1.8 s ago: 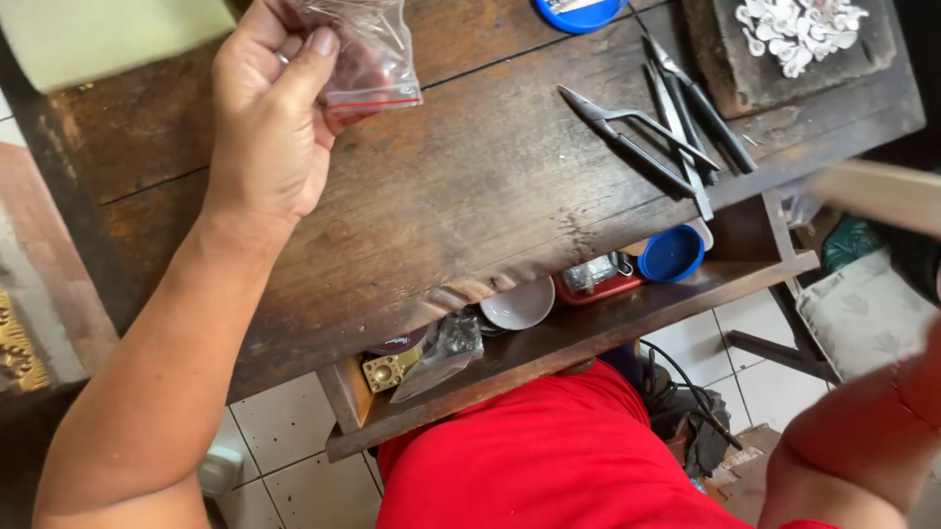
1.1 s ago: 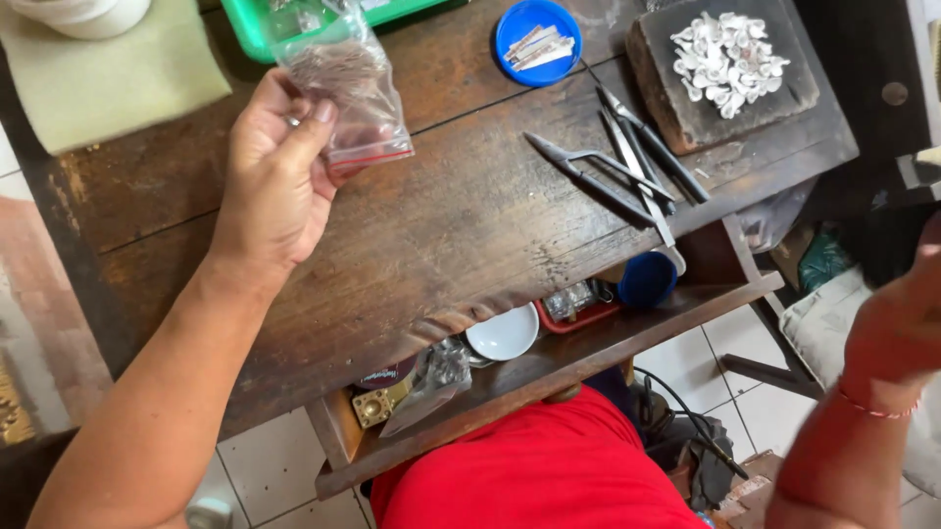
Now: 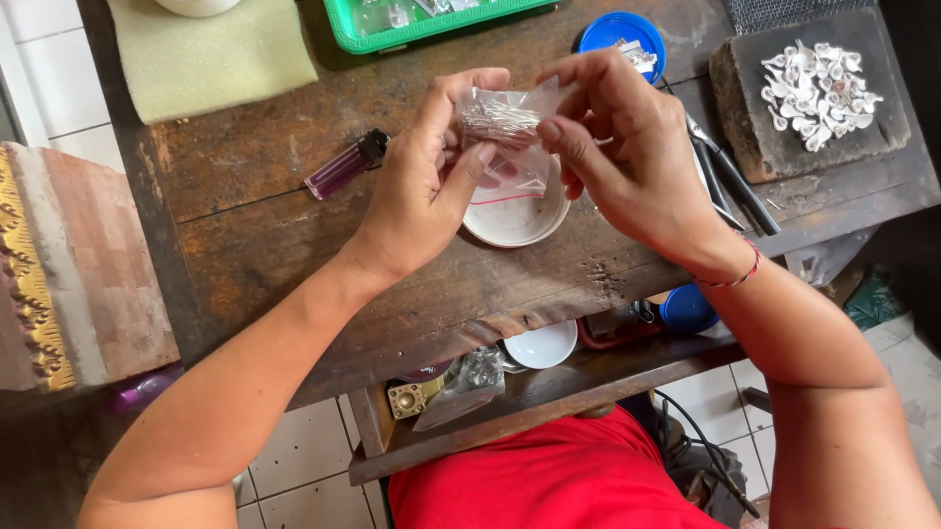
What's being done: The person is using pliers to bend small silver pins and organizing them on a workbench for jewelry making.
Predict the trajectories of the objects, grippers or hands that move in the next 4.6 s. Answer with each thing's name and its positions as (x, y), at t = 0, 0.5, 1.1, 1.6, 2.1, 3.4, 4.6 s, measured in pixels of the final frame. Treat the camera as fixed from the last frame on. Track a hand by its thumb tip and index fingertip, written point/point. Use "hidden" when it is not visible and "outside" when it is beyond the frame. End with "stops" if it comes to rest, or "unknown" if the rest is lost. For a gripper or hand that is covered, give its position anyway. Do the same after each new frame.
clear zip bag with red seal: (506, 143) (540, 140) (551, 156) (541, 158) (570, 167) (505, 114) (493, 134)
bunch of silver pins: (500, 118) (538, 147) hidden hidden hidden hidden (494, 104)
left hand: (498, 144)/(502, 79) (516, 141)/(546, 121) (573, 148)/(583, 138) (592, 149)/(538, 176) (593, 119)/(583, 159) (553, 127)/(449, 40) (471, 73)/(504, 98)
right hand: (541, 123)/(550, 92) (579, 121)/(588, 135) (591, 142)/(596, 130) (557, 197)/(571, 173) (549, 203)/(558, 186) (560, 113)/(574, 132) (546, 179)/(545, 175)

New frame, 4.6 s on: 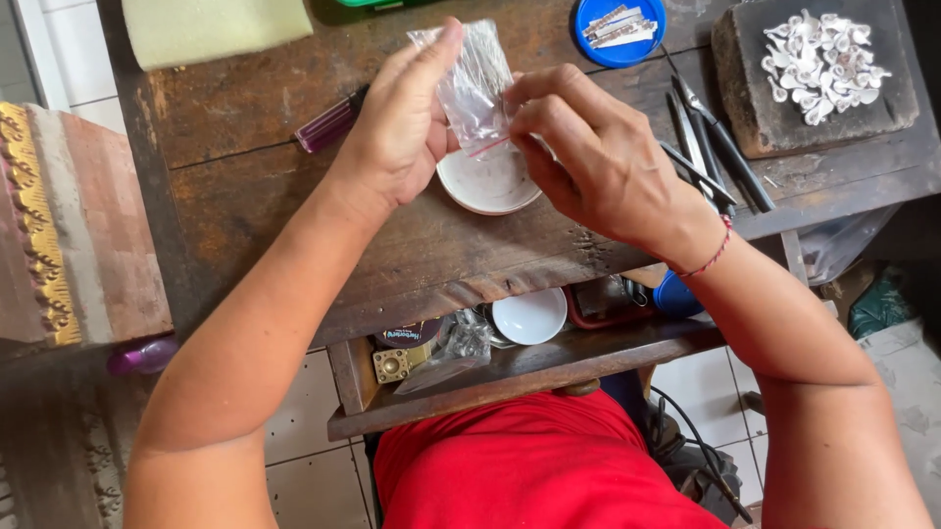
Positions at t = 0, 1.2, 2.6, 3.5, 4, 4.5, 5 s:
clear zip bag with red seal: (473, 85) (447, 77) (394, 125) (452, 350) stops
bunch of silver pins: (482, 62) (480, 138) (511, 143) stops
dark metal pointed pliers: (697, 176) (697, 176) (697, 176) (697, 176) (697, 176) (697, 176) (640, 165)
left hand: (456, 23)/(491, 54) (398, 15)/(455, 17) (328, 21)/(413, 53) (471, 193)/(459, 159) (483, 192)/(452, 168) (482, 186)/(470, 130) (434, 125)/(421, 82)
right hand: (524, 132)/(523, 127) (469, 172)/(492, 114) (657, 398)/(619, 410) (656, 392)/(632, 399) (670, 387)/(641, 401) outside/(909, 361) (645, 177)/(685, 183)

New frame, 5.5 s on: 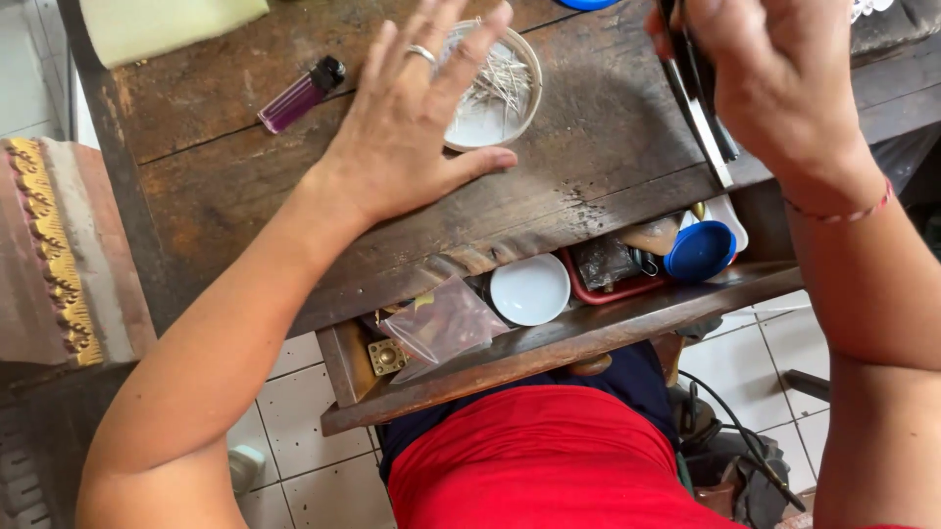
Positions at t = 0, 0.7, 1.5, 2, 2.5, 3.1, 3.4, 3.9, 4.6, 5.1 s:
shallow round white dish: (485, 85) (485, 85) (479, 80) (488, 75) (462, 48) stops
bunch of silver pins: (497, 81) (497, 81) (482, 67) (480, 75) (459, 51) stops
dark metal pointed pliers: (682, 37) (563, 89) (581, 89) (554, 202) (551, 177) (566, 131) (560, 148) (553, 141) (462, 48) outside
purple lighter: (301, 96) (301, 96) (301, 96) (301, 96) hidden hidden hidden (286, 77) (276, 112) (276, 112)
left hand: (514, 164)/(504, 20) (529, 365)/(509, 286) (461, 31)/outside (444, 20)/(452, 21) (359, 37)/outside outside outside (288, 64)/(271, 32) (260, 131)/(238, 78) (374, 74)/(394, 59)
right hand: (685, 2)/(667, 45) (596, 100)/(559, 51) (596, 90)/(573, 63) (578, 157)/(538, 153) (590, 136)/(542, 136) (603, 125)/(558, 105) (583, 134)/(545, 126) (573, 119)/(541, 118) (515, 11)/(504, 16) (520, 21)/(536, 24)

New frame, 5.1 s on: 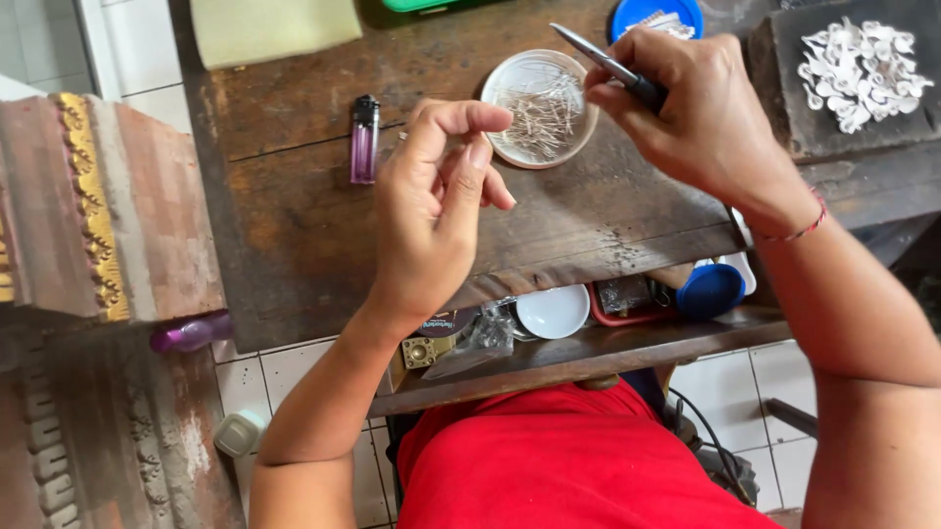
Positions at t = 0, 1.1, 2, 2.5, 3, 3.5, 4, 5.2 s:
dark metal pointed pliers: (620, 72) (621, 230) (620, 244) (665, 215) (651, 242) (615, 264) (618, 270) (628, 264)
single silver pin: hidden hidden (564, 242) (602, 186) (604, 202) (561, 222) (570, 227) (598, 227)
left hand: (484, 143)/(500, 131) (557, 204)/(560, 213) (570, 221)/(557, 238) (638, 210)/(636, 173) (587, 202)/(597, 197) (582, 226)/(588, 226) (585, 230)/(592, 234) (594, 243)/(591, 244)
right hand: (592, 89)/(606, 93) (627, 228)/(602, 189) (658, 237)/(613, 202) (657, 208)/(650, 181) (622, 250)/(599, 244) (606, 290)/(575, 313) (610, 299)/(579, 324) (607, 271)/(599, 257)

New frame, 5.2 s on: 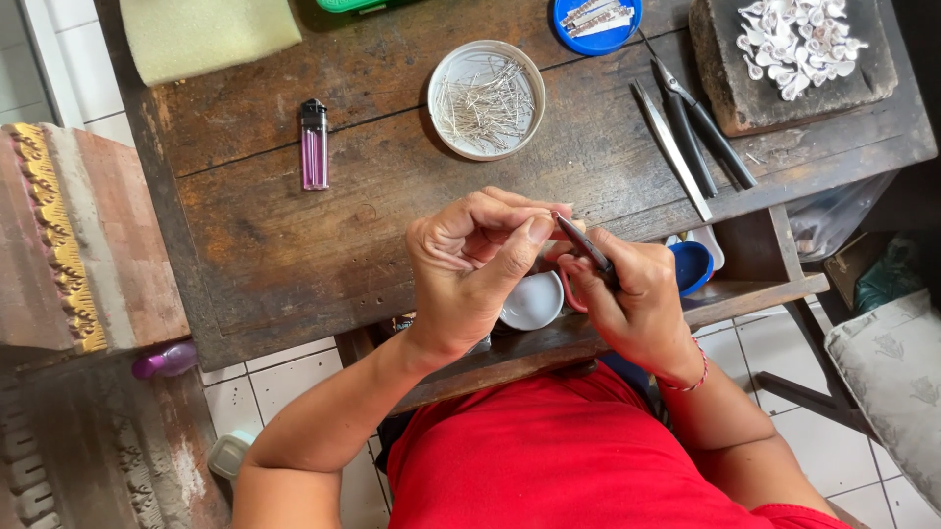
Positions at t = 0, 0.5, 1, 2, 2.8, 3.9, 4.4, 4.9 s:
dark metal pointed pliers: (588, 250) (577, 239) (597, 255) (589, 252) (588, 236) (599, 241) (609, 225) (595, 241)
single silver pin: (551, 215) (545, 208) (552, 223) (553, 221) (545, 202) (558, 229) (532, 217) (491, 221)
left hand: (543, 231)/(540, 231) (541, 223)/(533, 228) (548, 233)/(542, 232) (547, 235)/(544, 233) (540, 218)/(536, 213) (556, 231)/(564, 225) (520, 215)/(521, 214) (489, 134)/(483, 87)
right hand: (568, 259)/(559, 245) (574, 237)/(568, 213) (573, 269)/(548, 260) (577, 251)/(572, 244) (578, 241)/(561, 207) (603, 221)/(578, 193) (634, 220)/(593, 180) (627, 223)/(587, 196)

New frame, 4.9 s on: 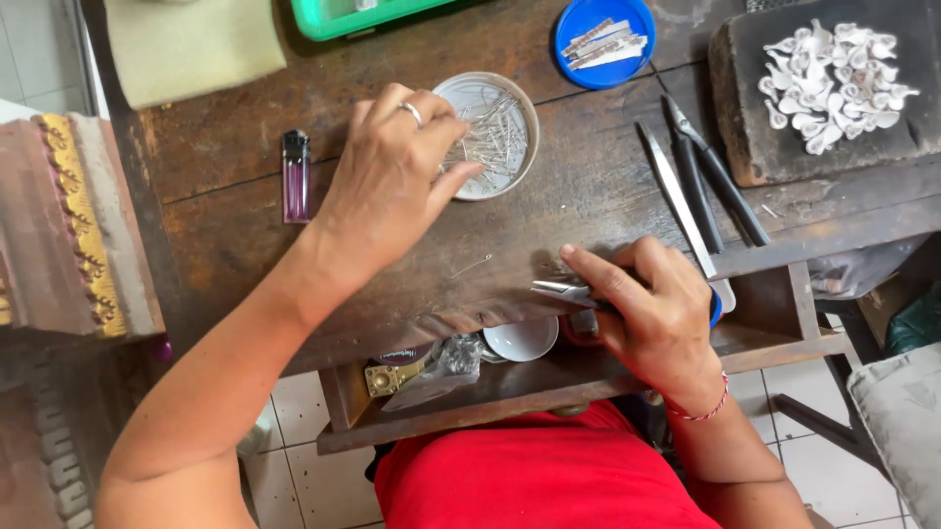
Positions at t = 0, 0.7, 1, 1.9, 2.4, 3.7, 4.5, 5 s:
dark metal pointed pliers: (579, 295) (578, 295) (576, 289) (556, 272) (650, 254) (569, 317) (570, 335) (560, 337)
single silver pin: hidden hidden (444, 123) (508, 265) (586, 244) (531, 262) (513, 288) (497, 294)
left hand: (474, 172)/(468, 125) (469, 123)/(476, 114) (467, 107)/(470, 109) (505, 277)/(510, 271) (542, 302)/(533, 274) (508, 276)/(512, 274) (523, 302)/(525, 299) (517, 304)/(494, 310)
right hand: (616, 276)/(572, 249) (606, 268)/(568, 248) (602, 265)/(565, 248) (559, 276)/(531, 233) (637, 262)/(615, 222) (556, 346)/(520, 361) (570, 372)/(548, 393) (540, 370)/(521, 379)

